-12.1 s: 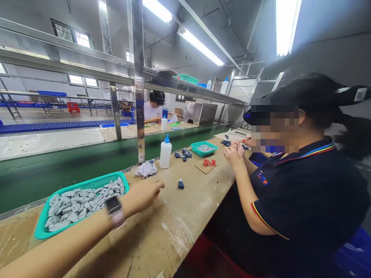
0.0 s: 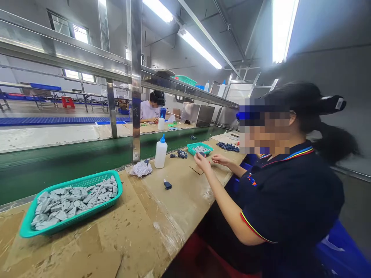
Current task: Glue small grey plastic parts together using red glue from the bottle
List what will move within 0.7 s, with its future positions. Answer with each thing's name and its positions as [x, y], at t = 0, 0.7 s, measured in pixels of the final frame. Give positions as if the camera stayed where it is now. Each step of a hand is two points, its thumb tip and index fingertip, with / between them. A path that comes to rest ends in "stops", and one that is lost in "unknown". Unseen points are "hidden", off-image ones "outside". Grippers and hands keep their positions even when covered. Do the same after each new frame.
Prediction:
right hand: [193, 154]/[190, 152] [220, 158]/[206, 164]

